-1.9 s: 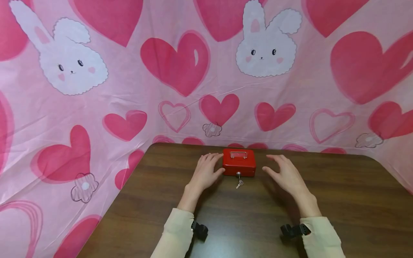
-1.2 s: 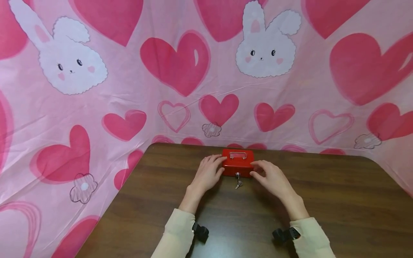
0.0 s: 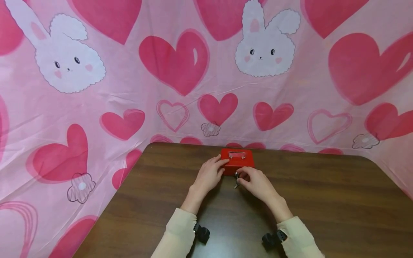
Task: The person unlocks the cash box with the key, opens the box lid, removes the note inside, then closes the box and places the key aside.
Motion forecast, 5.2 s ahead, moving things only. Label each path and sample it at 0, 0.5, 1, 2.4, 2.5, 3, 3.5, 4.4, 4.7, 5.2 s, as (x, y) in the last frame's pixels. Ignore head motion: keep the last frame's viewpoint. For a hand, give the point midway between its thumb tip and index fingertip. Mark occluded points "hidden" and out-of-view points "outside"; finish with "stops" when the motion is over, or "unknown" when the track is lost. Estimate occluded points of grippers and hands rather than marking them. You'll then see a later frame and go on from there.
right hand: (238, 178) (237, 179) (236, 179) (239, 180) (239, 180) (239, 181) (239, 179) (253, 166) stops

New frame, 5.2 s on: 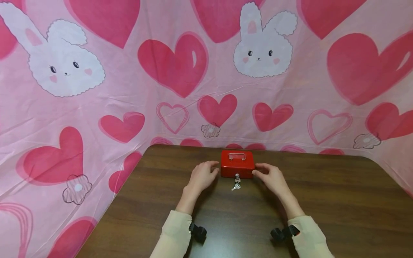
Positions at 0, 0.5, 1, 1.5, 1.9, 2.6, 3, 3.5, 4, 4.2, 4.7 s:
left hand: (219, 167) (223, 168) (223, 165) (224, 163) (224, 161) (223, 154) (224, 150) (226, 148) (227, 146) (226, 146) (222, 152)
right hand: (255, 169) (255, 170) (255, 167) (254, 166) (254, 165) (254, 157) (254, 152) (253, 148) (254, 149) (254, 152) (256, 161)

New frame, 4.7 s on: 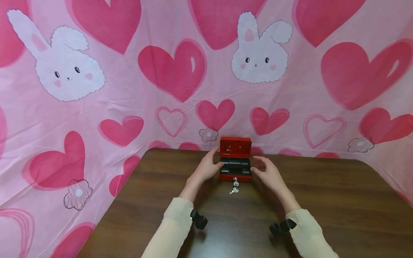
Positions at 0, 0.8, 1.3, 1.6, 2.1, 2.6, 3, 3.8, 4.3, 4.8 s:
black plastic coin tray: (236, 166) (236, 166) (236, 166) (236, 166) (236, 166) (236, 167) (236, 166) (236, 165) (239, 164) (250, 161)
left hand: (221, 155) (220, 167) (222, 170) stops
right hand: (254, 163) (252, 171) (250, 173) (248, 175) (246, 176) (246, 178) (246, 176) (247, 174) (252, 170) (263, 167)

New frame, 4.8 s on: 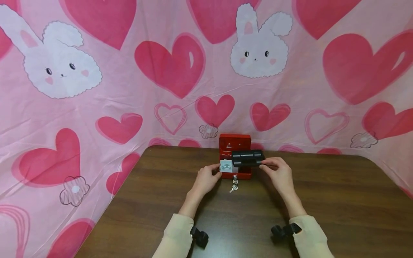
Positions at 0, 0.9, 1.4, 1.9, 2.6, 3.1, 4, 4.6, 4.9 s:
black plastic coin tray: (248, 158) (265, 159) (268, 160) (266, 164) stops
right hand: (263, 164) (281, 165) (286, 167) (283, 170) (281, 170) (280, 164) (267, 163) (249, 162) (245, 163)

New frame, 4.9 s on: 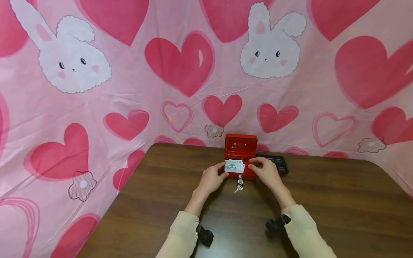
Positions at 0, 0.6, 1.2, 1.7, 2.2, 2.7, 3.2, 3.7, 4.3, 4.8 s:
stack of blue-and-white paper notes: (234, 166) (234, 166) (234, 167) (234, 165) (236, 163) (240, 161) (247, 158) (254, 160) (265, 163) (269, 167)
right hand: (251, 164) (244, 166) (242, 169) (240, 167) (244, 165) (249, 164) (257, 161) (264, 162) (276, 165) (280, 167)

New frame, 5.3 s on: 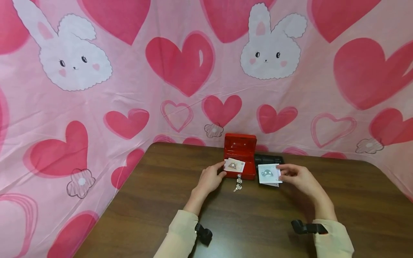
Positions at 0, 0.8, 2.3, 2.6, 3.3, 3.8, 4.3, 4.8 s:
stack of blue-and-white paper notes: (270, 174) (267, 182) (267, 186) stops
right hand: (279, 174) (276, 181) (262, 166) (255, 161) (247, 165) (244, 167) (242, 169) (238, 167)

